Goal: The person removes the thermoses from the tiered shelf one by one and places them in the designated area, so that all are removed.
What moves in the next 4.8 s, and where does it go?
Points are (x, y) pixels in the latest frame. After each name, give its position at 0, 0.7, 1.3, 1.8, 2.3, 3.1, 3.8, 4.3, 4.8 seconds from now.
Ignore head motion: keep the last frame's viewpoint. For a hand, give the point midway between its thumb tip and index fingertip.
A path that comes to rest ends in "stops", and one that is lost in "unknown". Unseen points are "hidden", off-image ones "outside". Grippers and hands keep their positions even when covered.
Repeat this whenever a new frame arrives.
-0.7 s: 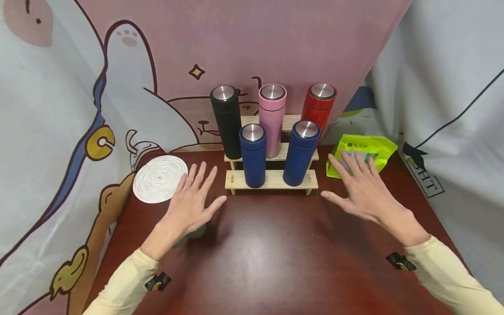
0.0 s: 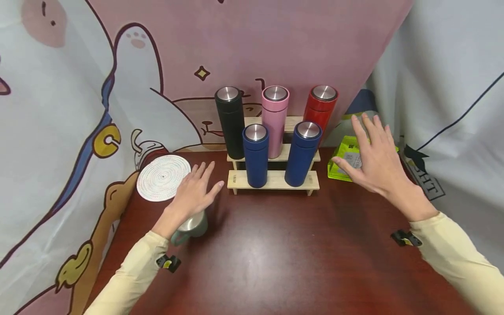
red thermos: (318, 115) (318, 115) (318, 115) (317, 114) (324, 118) (347, 134) (372, 156) (391, 166) (408, 172)
left hand: (224, 172) (223, 159) (231, 164) (238, 173) stops
right hand: (349, 138) (345, 97) (332, 90) (327, 96) (336, 98) (368, 109) (395, 133) (414, 145) (440, 149)

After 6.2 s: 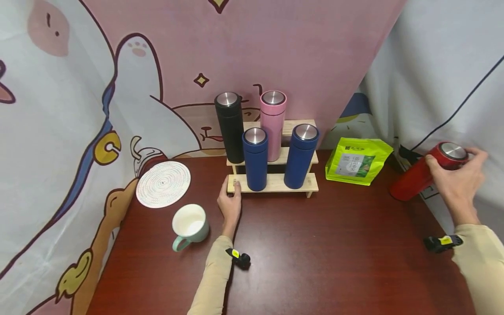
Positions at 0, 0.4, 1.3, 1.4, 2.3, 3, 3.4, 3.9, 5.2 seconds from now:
red thermos: (423, 172) (424, 173) (449, 179) stops
pink thermos: (272, 124) (272, 124) (272, 124) (272, 124) (272, 124) (272, 124) (272, 125) (277, 125) (325, 112)
right hand: (457, 150) (460, 146) (412, 91) (402, 86) (328, 66) (286, 87) (278, 102) (286, 105) (339, 87)

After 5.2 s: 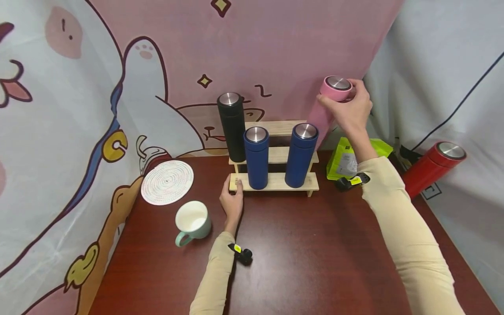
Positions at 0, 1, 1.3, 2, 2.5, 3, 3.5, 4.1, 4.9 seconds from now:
pink thermos: (325, 112) (351, 130) (361, 141) (392, 164) (397, 172) stops
right hand: (337, 87) (370, 103) (379, 116) (412, 144) (416, 155) (416, 158) (420, 152) (403, 115) (349, 90)

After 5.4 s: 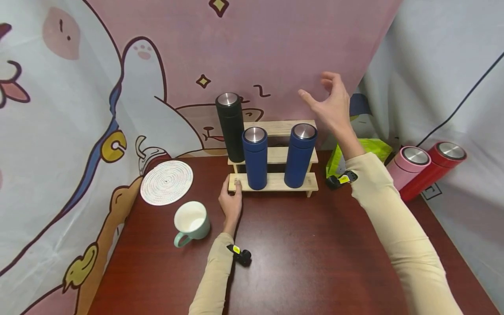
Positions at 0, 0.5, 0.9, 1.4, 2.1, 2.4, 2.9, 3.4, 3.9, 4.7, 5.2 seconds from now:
black thermos: (232, 127) (232, 127) (232, 127) (232, 127) (232, 128) (236, 127) (250, 121) (269, 123) (282, 123) (310, 118) (329, 125)
right hand: (318, 82) (284, 81) (263, 85) (240, 90) (232, 104) (238, 103) (252, 99) (272, 97) (289, 97) (318, 97) (339, 99)

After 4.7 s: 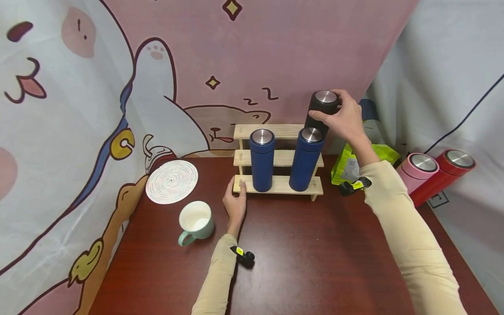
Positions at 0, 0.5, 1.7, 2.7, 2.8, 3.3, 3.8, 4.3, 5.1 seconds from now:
black thermos: (318, 122) (337, 129) (366, 165) (369, 178) (370, 178) (375, 175) stops
right hand: (327, 101) (348, 103) (383, 145) (384, 161) (385, 159) (371, 138) (334, 138) (317, 138) (318, 144)

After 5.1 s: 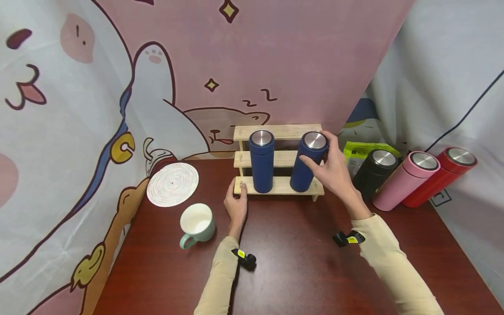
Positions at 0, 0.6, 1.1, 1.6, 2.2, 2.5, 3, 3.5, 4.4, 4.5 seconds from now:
blue thermos: (308, 162) (319, 171) (336, 182) (356, 196) (386, 208) (405, 210) (440, 212) (445, 213) (456, 216) (456, 216)
right hand: (317, 144) (333, 156) (352, 165) (371, 177) (407, 190) (430, 192) (474, 191) unknown

